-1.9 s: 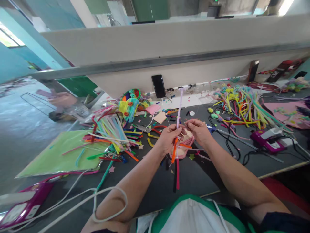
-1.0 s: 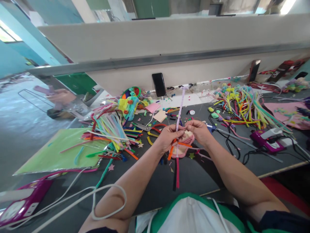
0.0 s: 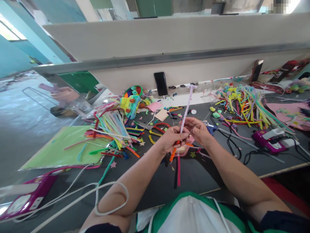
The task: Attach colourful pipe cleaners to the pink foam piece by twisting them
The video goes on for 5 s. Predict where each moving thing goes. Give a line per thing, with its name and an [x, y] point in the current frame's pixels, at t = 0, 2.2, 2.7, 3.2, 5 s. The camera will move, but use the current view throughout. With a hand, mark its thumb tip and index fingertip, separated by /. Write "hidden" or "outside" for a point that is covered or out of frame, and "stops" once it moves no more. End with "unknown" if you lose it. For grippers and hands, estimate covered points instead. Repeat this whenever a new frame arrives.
lilac pipe cleaner with an orange end: [183, 125] [195, 136] [190, 138] [197, 132] [195, 141]
left hand: [189, 135]/[187, 134] [182, 127]/[181, 125] [173, 120]/[173, 118] [179, 119]/[174, 113] [201, 129]/[202, 133]
right hand: [194, 130]/[185, 120] [206, 141]/[184, 133] [201, 143]/[180, 137] [209, 135]/[186, 126] unknown

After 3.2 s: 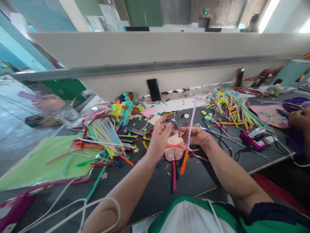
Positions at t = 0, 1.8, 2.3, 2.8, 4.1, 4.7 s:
lilac pipe cleaner with an orange end: [189, 135] [188, 143] [189, 142] [189, 142] [174, 124] [178, 129]
left hand: [172, 124]/[168, 118] [193, 132]/[195, 135] [193, 132]/[194, 135] [194, 131]/[194, 133] [183, 138]/[180, 136] [186, 140]/[182, 139]

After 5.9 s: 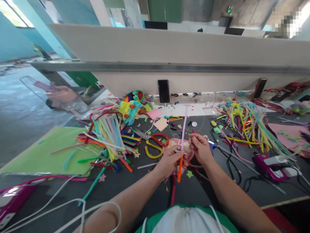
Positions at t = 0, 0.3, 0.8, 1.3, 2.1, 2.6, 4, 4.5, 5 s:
left hand: [185, 151]/[182, 152] [184, 149]/[183, 149] [185, 151]/[183, 151] [185, 151]/[183, 153] [187, 153]/[185, 151] [181, 152]/[179, 142] [179, 151]/[182, 145] stops
right hand: [192, 138]/[190, 136] [190, 140]/[188, 140] [188, 145]/[187, 142] [188, 144]/[187, 142] [198, 137]/[196, 137] [192, 138]/[190, 139] [188, 141]/[188, 142] stops

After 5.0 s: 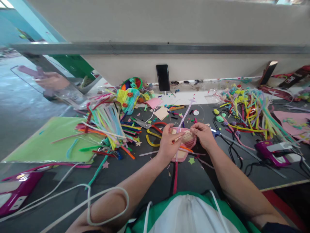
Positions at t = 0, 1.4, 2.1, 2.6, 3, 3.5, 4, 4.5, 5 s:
lilac pipe cleaner with an orange end: [178, 130] hidden [180, 130] [181, 129] [181, 130] [181, 131] [192, 138] [188, 138] [186, 137]
right hand: [191, 129]/[192, 130] [186, 132]/[183, 132] [192, 131]/[189, 129] [193, 134]/[191, 132] [192, 134]/[190, 132] [191, 136]/[187, 128] [196, 132]/[193, 127] [191, 134]/[190, 133] [190, 133]/[191, 133]

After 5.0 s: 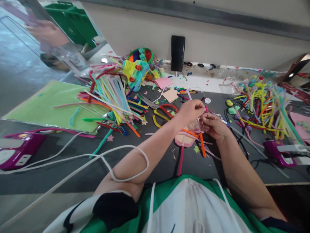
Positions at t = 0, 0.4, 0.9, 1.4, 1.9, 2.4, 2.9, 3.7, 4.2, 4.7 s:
lilac pipe cleaner with an orange end: [198, 123] [198, 123] [198, 123] [198, 122] [214, 104] [202, 107] [195, 110] [194, 114] [191, 114] [170, 95]
left hand: [204, 109]/[204, 112] [203, 110]/[203, 112] [202, 110]/[202, 113] [202, 106]/[201, 110] [194, 96]/[192, 93] [196, 113]/[196, 110] [189, 111]/[189, 110] [183, 107]/[184, 108] [194, 117]/[195, 116] [175, 102]/[174, 103]
right hand: [203, 120]/[203, 120] [201, 120]/[203, 121] [201, 120]/[203, 121] [200, 122]/[201, 118] [213, 115]/[208, 111] [200, 118]/[198, 116] [194, 121]/[190, 120] [193, 123]/[190, 121] [193, 125]/[189, 123] [221, 109]/[219, 106]

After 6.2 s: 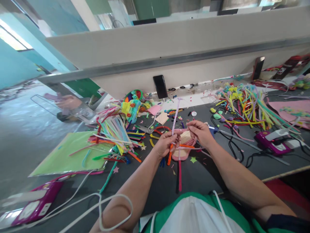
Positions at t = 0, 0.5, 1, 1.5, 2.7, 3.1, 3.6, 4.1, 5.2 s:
left hand: [177, 136]/[182, 132] [177, 136]/[182, 133] [177, 137]/[182, 131] [175, 135]/[181, 131] [175, 135]/[181, 131] [176, 135]/[182, 132] [176, 135]/[182, 132] [167, 128]/[182, 130] [166, 126]/[184, 136]

